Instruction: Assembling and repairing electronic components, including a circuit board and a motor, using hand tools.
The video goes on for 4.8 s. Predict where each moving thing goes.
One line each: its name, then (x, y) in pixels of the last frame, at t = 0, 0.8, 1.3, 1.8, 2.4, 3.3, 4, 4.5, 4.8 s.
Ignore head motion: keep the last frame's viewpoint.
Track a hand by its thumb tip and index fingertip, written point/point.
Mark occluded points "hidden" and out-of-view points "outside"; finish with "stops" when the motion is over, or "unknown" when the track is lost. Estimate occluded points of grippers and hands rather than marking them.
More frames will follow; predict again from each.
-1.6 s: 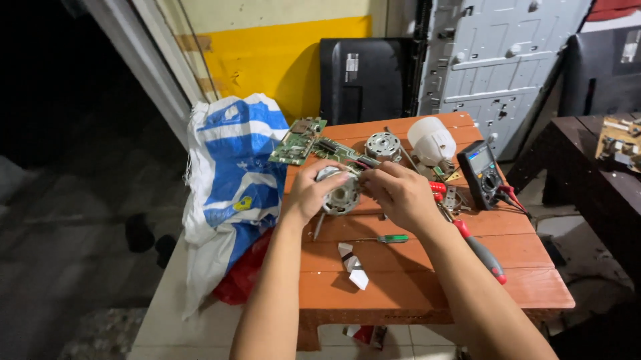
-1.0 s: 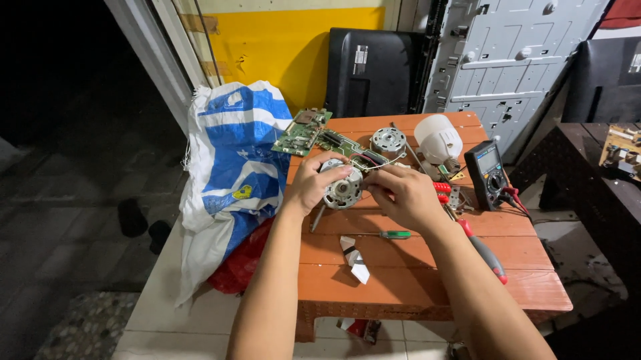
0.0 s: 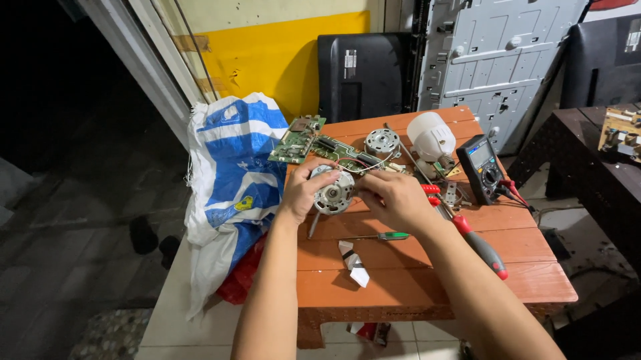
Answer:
round silver motor with shaft and wires: (333, 191) (332, 192) (333, 194) (334, 194) (337, 196) (335, 194) (327, 177) (330, 176) (333, 177)
red-handled pliers: (400, 189) (398, 186) (401, 186) (402, 184) (401, 184) (401, 182) (404, 169) (405, 179) (409, 184)
left hand: (344, 176)/(340, 168) (345, 176)/(341, 168) (346, 179)/(345, 171) (346, 180)/(346, 172) (347, 182)/(348, 174) (348, 183)/(349, 174) (326, 160)/(323, 154) (330, 158)/(327, 152) (333, 157)/(330, 151)
right hand: (361, 191)/(362, 191) (358, 183)/(360, 180) (360, 188)/(362, 187) (358, 185)/(363, 186) (357, 181)/(364, 184) (355, 179)/(365, 183) (389, 159)/(395, 152) (381, 171)/(388, 160) (389, 179)/(391, 167)

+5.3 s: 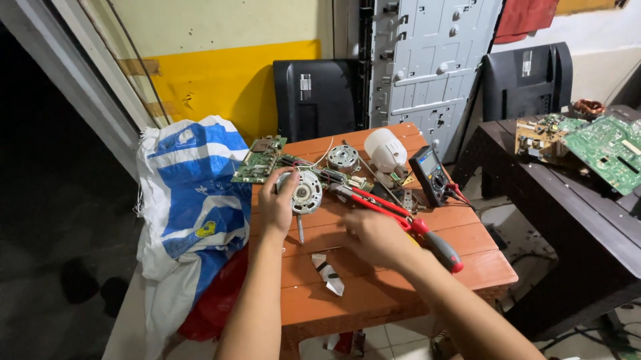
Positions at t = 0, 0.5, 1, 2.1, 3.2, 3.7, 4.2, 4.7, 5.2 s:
red-handled pliers: (371, 201) (371, 201) (371, 201) (371, 201) (371, 201) (371, 201) (371, 201) (362, 201) (345, 185)
right hand: (344, 239)/(346, 231) (348, 224)/(353, 215) (350, 176)/(346, 172) (332, 193)/(341, 152) (342, 205)/(344, 195) (347, 196)/(344, 185) (335, 184)/(337, 176) (326, 189)/(328, 177) (332, 183)/(337, 177)

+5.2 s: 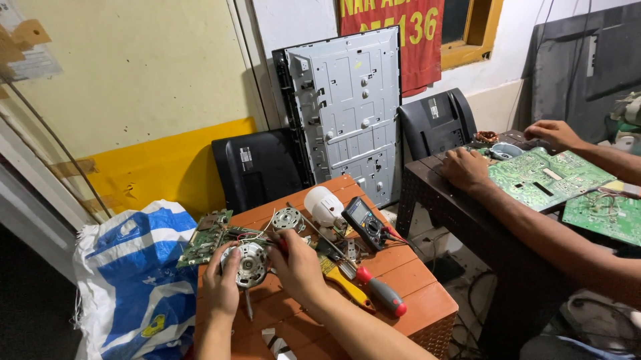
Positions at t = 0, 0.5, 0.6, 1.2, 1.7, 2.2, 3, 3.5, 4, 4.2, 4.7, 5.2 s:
red-handled pliers: (284, 247) (306, 224) (314, 207) (299, 192) (292, 196) (295, 195) (288, 197) (285, 198) (281, 198) (281, 199) (276, 205) (264, 248)
left hand: (236, 252)/(237, 244) (238, 251)/(240, 243) (239, 250)/(241, 244) (237, 248)/(242, 244) (236, 249)/(240, 244) (236, 249)/(241, 246) (237, 250)/(241, 246) (236, 250)/(241, 246) (236, 250)/(242, 246) (237, 250)/(242, 246) (220, 252)/(241, 247) (208, 252)/(242, 243)
right hand: (270, 248)/(275, 242) (294, 224)/(294, 224) (302, 209)/(303, 207) (290, 198)/(306, 171) (284, 205)/(302, 178) (286, 203)/(305, 177) (279, 207)/(298, 179) (277, 208)/(295, 180) (274, 211)/(288, 181) (274, 210)/(288, 181) (270, 203)/(277, 179) (253, 254)/(249, 248)

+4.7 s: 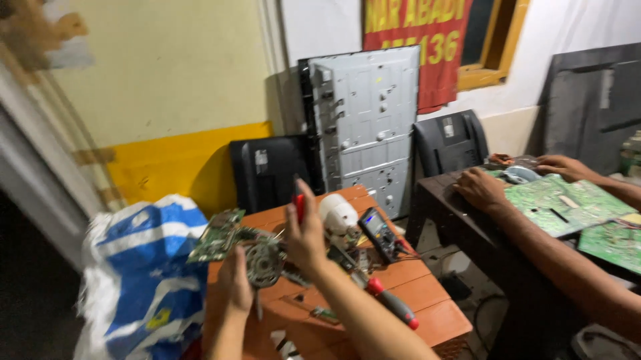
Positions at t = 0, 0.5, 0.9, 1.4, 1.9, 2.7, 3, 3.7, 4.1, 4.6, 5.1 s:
round silver motor with shaft and wires: (262, 263) (258, 264) (258, 265) (258, 265) (261, 265) (261, 265) (260, 264) (250, 260) stops
red-handled pliers: (299, 207) (288, 247) (298, 245) (295, 248) (298, 245) (298, 246) (300, 245) (282, 244) (278, 250) (284, 250) (284, 250)
left hand: (236, 249)/(256, 247) (226, 248)/(258, 242) (223, 250)/(254, 242) (225, 250)/(255, 243) (225, 250)/(254, 243) (229, 250)/(255, 244) (228, 248)/(255, 243) (229, 252)/(230, 246) (236, 255)/(237, 250) stops
right hand: (291, 205)/(299, 182) (269, 254)/(265, 248) (270, 249)/(271, 244) (266, 252)/(266, 249) (271, 244)/(270, 240) (269, 244)/(271, 240) (272, 242)/(273, 235) (267, 241)/(266, 235) (260, 249)/(259, 242) stops

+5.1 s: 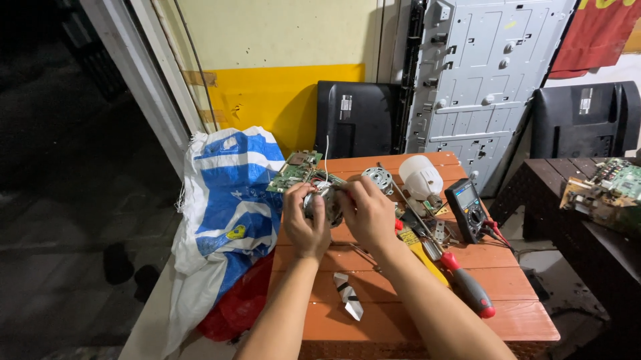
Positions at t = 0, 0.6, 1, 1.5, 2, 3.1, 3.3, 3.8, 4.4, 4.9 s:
red-handled pliers: (362, 200) (358, 201) (344, 205) (343, 208) (342, 208) (344, 202) hidden hidden hidden hidden
right hand: (340, 191)/(342, 188) (339, 192)/(341, 191) (333, 200)/(337, 199) (329, 205)/(334, 204) (331, 203)/(334, 202) (333, 197)/(340, 199) (327, 205)/(332, 205) (329, 203)/(333, 202) stops

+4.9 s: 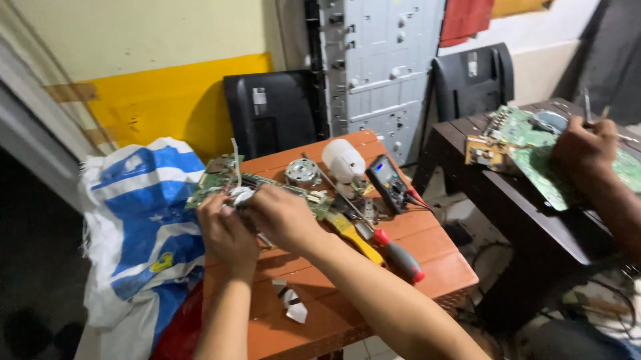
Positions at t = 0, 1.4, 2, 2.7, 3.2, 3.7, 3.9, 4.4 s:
red-handled pliers: hidden (285, 206) (275, 198) (267, 206) (293, 196) (294, 198) stops
left hand: (221, 208)/(228, 200) (227, 205)/(233, 198) (226, 208)/(231, 200) (225, 207)/(231, 199) (212, 206)/(223, 199) (207, 202)/(222, 197) (208, 201)/(221, 195) (212, 198)/(225, 193)
right hand: (246, 210)/(252, 208) (255, 199)/(261, 195) (256, 197)/(261, 192) (250, 205)/(255, 201) (270, 186)/(270, 182) (264, 190)/(264, 187) (256, 196)/(259, 194) (259, 198)/(262, 194)

